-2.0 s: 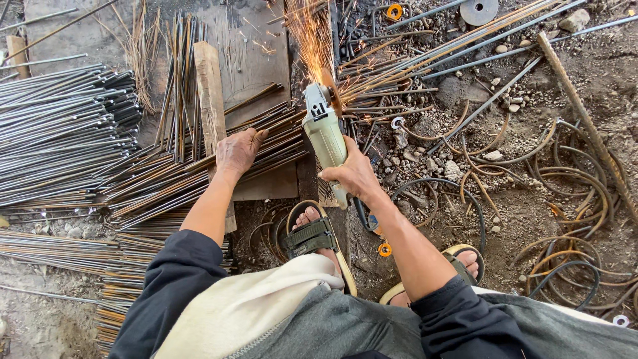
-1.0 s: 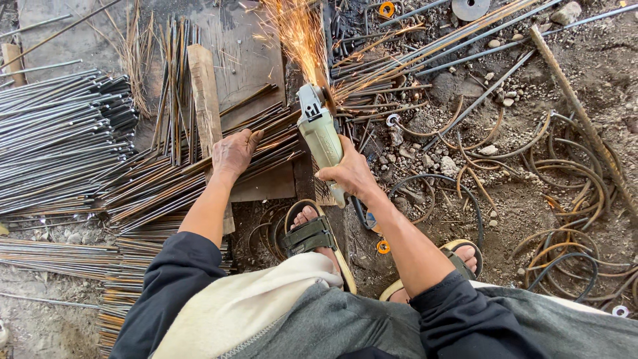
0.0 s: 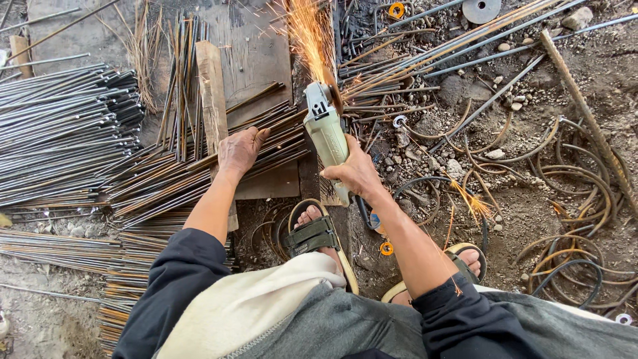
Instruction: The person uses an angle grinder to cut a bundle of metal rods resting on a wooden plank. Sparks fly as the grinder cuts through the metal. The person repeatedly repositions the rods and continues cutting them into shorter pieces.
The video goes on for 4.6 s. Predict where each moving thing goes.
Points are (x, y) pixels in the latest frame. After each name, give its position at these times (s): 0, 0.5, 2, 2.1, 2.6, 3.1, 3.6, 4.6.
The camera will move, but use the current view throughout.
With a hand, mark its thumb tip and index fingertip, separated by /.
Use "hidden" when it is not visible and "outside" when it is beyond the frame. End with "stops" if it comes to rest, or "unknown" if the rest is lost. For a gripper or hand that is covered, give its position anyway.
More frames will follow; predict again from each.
angle grinder: (326, 136) (323, 130) (325, 133) (323, 131) (326, 136) (324, 132) (326, 136) (335, 148)
bundle of long metal rods: (431, 62) (431, 61) (430, 61) (430, 61) (431, 61) (431, 62) (431, 62) (432, 43)

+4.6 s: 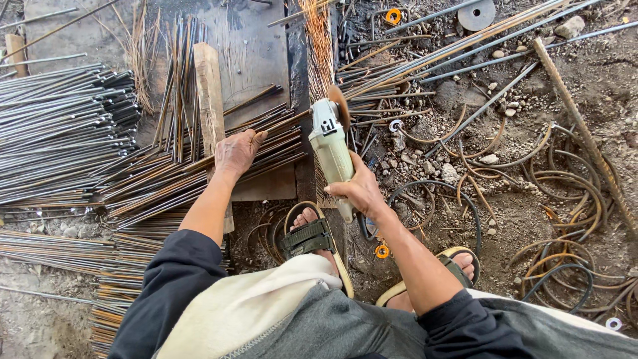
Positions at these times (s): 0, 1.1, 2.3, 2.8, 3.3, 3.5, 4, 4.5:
angle grinder: (332, 152) (339, 114) (496, 105) (613, 136) (623, 136) (616, 131) (592, 116) (550, 103)
bundle of long metal rods: (427, 63) (427, 63) (427, 63) (451, 40) (454, 41) (453, 42) (463, 41) (432, 32)
bunch of short metal rods: (261, 136) (166, 110) (167, 102) hidden hidden hidden hidden hidden
left hand: (265, 132)/(251, 145) (177, 116)/(179, 122) (231, 44)/(228, 39) (403, 63)/(402, 69) (392, 71)/(394, 79) (389, 71)/(391, 77) (398, 74)/(406, 66) (313, 104)/(301, 109)
right hand: (326, 190)/(345, 151) (325, 155)/(343, 124) (490, 164)/(478, 138) (621, 173)/(561, 169) (633, 175)/(570, 174) (627, 166)/(564, 168) (593, 155)/(549, 147) (543, 146)/(518, 131)

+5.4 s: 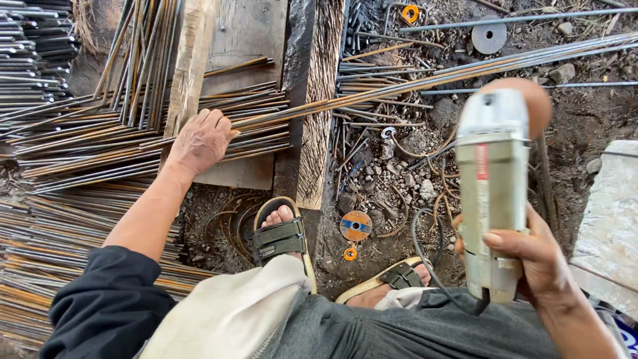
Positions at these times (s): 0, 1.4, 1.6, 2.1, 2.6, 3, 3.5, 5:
angle grinder: (493, 189) (319, 141) (318, 137) (319, 145) (322, 150) (317, 136) (318, 130) (320, 141)
bundle of long metal rods: (424, 82) (430, 88) (431, 90) (439, 90) stops
right hand: (491, 240)/(466, 207) (313, 188)/(335, 143) (313, 183)/(335, 139) (310, 189)/(331, 147) (313, 194)/(334, 153) (303, 179)/(327, 140) (302, 174)/(326, 135) (311, 187)/(331, 146)

